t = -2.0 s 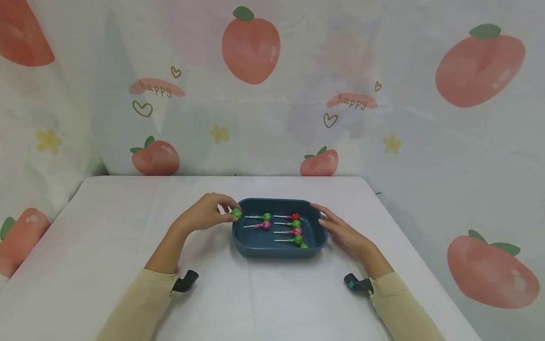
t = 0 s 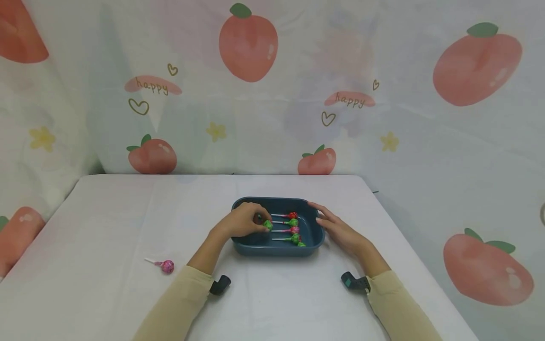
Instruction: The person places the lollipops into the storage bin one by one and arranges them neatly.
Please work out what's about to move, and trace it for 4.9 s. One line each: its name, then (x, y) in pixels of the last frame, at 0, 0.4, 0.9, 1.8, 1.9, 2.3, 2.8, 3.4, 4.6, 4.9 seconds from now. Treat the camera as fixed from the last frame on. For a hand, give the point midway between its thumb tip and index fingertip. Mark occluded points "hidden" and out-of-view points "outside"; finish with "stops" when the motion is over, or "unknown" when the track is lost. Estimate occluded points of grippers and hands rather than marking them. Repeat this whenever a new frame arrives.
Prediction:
left hand: (280, 226) (278, 227) (276, 230) (275, 231) (275, 231) (274, 227) (270, 224) (256, 227) (217, 239) (207, 247)

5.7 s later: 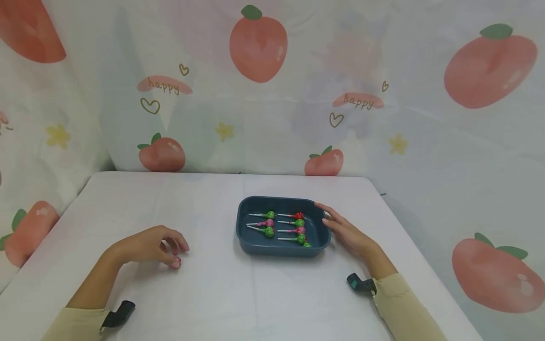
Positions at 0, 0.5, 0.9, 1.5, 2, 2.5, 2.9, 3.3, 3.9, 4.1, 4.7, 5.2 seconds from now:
pink lollipop: (175, 262) (174, 261) (175, 262) (180, 243) (190, 237) (202, 234) (212, 234) (220, 230) (231, 224) (232, 223) (242, 219) (255, 222)
left hand: (193, 258) (186, 262) (185, 263) (192, 246) (202, 240) (214, 236) (224, 237) (233, 232) (244, 226) (244, 225) (254, 222) (268, 224)

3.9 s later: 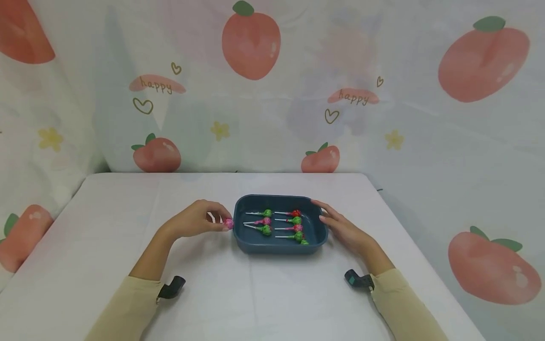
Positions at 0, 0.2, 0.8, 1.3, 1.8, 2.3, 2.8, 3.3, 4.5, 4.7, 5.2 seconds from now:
pink lollipop: (227, 224) (228, 223) (238, 218) (252, 221) (263, 224) (266, 232) (266, 234) (267, 237) stops
left hand: (240, 226) (241, 225) (251, 221) (265, 222) (275, 226) (278, 233) (277, 235) (277, 236) (274, 236) stops

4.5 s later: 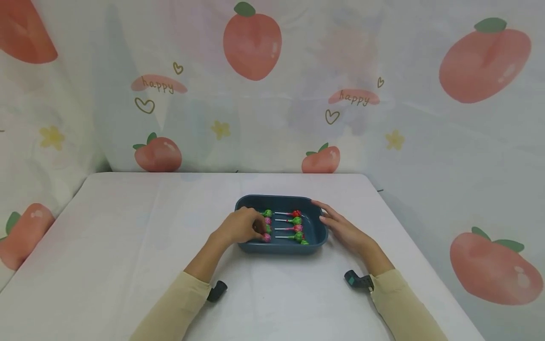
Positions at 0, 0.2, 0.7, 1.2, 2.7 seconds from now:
left hand: (274, 235) (273, 235) (274, 233) (273, 231) (194, 208)

